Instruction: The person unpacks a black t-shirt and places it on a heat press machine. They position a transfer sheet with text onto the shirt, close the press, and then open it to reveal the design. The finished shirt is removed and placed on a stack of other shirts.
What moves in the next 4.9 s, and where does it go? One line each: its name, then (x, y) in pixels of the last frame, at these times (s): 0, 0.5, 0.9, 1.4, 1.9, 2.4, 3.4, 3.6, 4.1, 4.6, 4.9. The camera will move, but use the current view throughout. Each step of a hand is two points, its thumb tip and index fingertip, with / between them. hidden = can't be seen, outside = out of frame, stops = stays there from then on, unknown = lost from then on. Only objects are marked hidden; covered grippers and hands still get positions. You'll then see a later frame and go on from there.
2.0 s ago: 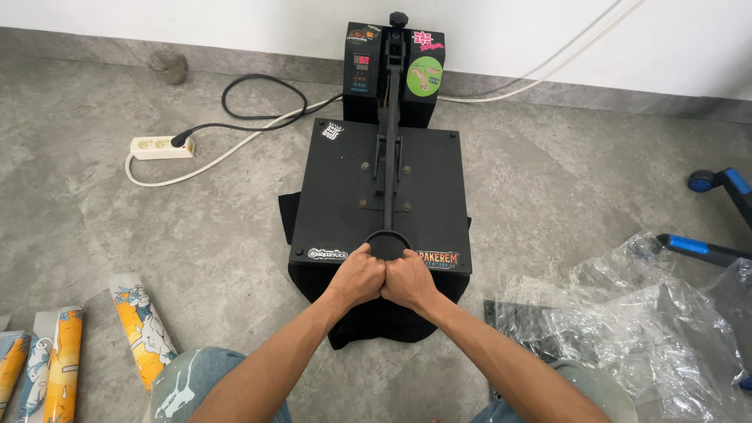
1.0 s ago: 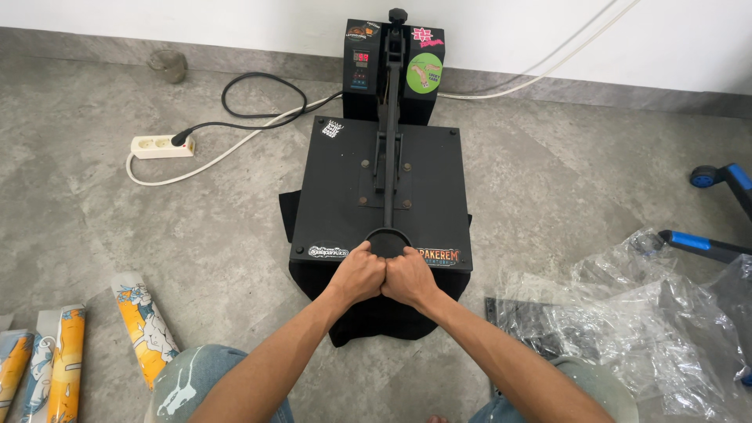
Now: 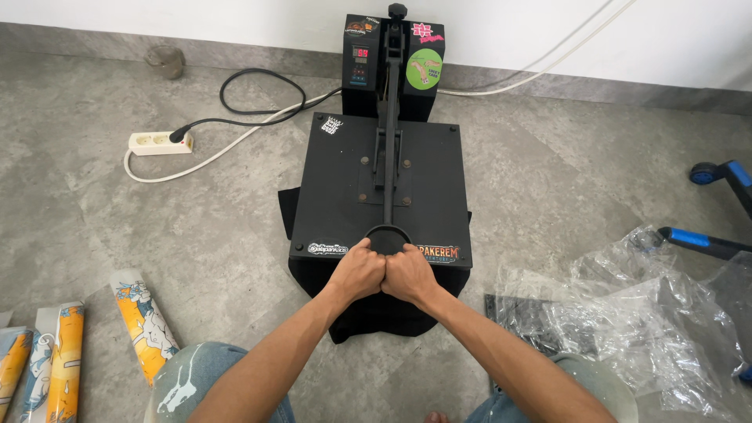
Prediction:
black heat press lid with handle: (383, 187) (383, 186) (382, 187) (386, 167) (391, 104) outside outside (422, 25) (397, 143) stops
black t-shirt with Gapakerem print: (378, 315) (378, 315) (378, 315) (378, 315) (378, 315) (378, 315) (378, 315) (378, 315) (378, 315) (381, 247) (381, 246)
left hand: (378, 282)/(375, 282) (378, 281)/(375, 281) (379, 281)/(374, 283) (387, 273)/(384, 274) (406, 166)/(402, 176) outside outside outside (278, 209)/(287, 206) (296, 259)/(296, 268) (284, 259)/(295, 266)
right hand: (387, 279)/(393, 281) (388, 279)/(393, 282) (389, 280)/(394, 284) (384, 277)/(391, 284) (421, 167)/(444, 181) outside outside outside (587, 184)/(563, 192) (459, 268)/(457, 274) (457, 285)/(457, 287)

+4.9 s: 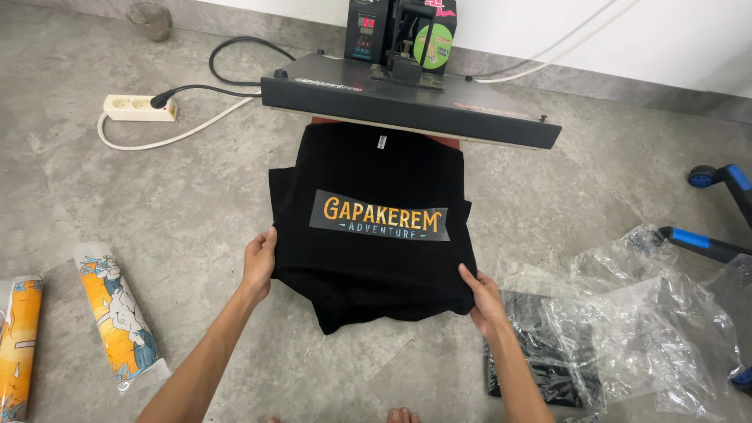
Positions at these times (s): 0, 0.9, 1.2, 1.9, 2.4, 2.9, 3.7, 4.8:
black t-shirt with Gapakerem print: (375, 233) (376, 249) (392, 256) outside hidden outside outside outside
left hand: (273, 234)/(285, 243) (289, 288)/(296, 289) (150, 327)/(153, 282) unknown
right hand: (458, 270)/(457, 273) (469, 306)/(469, 288) (502, 253)/(518, 196) outside unknown

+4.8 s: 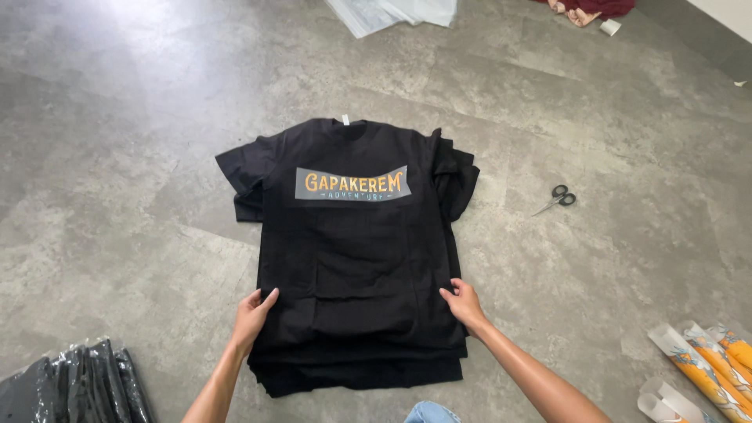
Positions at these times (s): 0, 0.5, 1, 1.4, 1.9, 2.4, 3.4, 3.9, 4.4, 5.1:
left hand: (277, 293)/(283, 292) (272, 311)/(268, 310) (272, 318)/(265, 321) (339, 328)/(333, 292) (347, 341)/(341, 301) outside outside outside outside outside
right hand: (442, 292)/(450, 282) (450, 304)/(456, 298) (450, 317)/(456, 307) (420, 345)/(416, 316) (428, 360)/(425, 328) outside outside outside outside outside

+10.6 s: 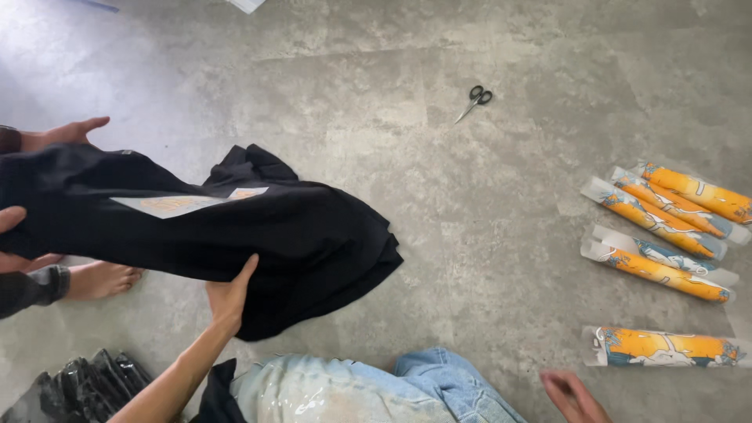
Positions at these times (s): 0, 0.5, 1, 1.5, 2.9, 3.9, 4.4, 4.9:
black t-shirt with Gapakerem print: (188, 223) (205, 272) (242, 280) hidden hidden hidden hidden hidden
stack of black t-shirts: (282, 258) (271, 305) (279, 315) (299, 275) outside outside outside (637, 57)
left hand: (254, 268)/(224, 264) (221, 320)/(203, 324) (237, 341)/(234, 341) (229, 287)/(232, 276) outside outside outside (568, 151)/(569, 155)
right hand: (529, 366)/(524, 364) (321, 249)/(349, 224) (324, 289)/(329, 282) (409, 258)/(404, 239) outside unknown

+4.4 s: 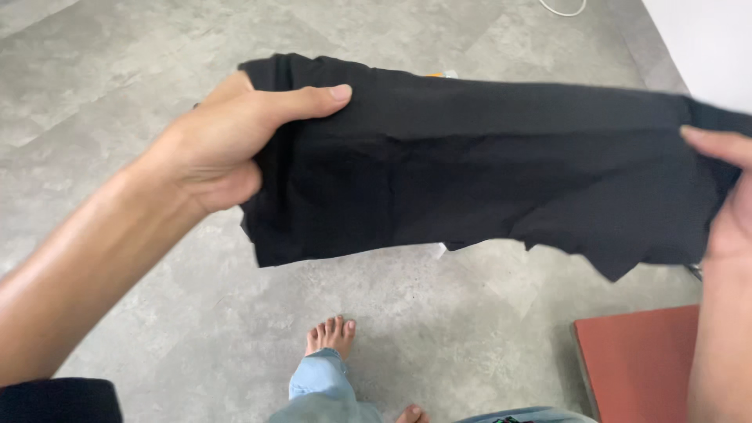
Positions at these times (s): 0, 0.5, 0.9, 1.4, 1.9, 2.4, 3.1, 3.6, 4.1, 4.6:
stack of black t-shirts: (482, 170) (301, 137) (222, 204) (227, 207) (219, 237) (224, 241) (252, 228) (260, 223) (253, 215) (248, 220)
left hand: (350, 102)/(344, 112) (313, 249)/(316, 254) (288, 307)/(306, 300) (211, 334)/(185, 268) (152, 395)/(160, 360) (158, 320)/(129, 302) (225, 270)/(213, 246) (161, 166)/(146, 157) (155, 194)/(147, 196) (185, 228)/(174, 206)
right hand: (684, 136)/(691, 116) (59, 106)/(62, 88) (174, 338)/(160, 306) (273, 315)/(284, 258) (251, 387)/(264, 370) (303, 264)/(315, 240) (312, 243)/(314, 216) (316, 140)/(334, 126) (341, 149)/(340, 154) (312, 192)/(316, 175)

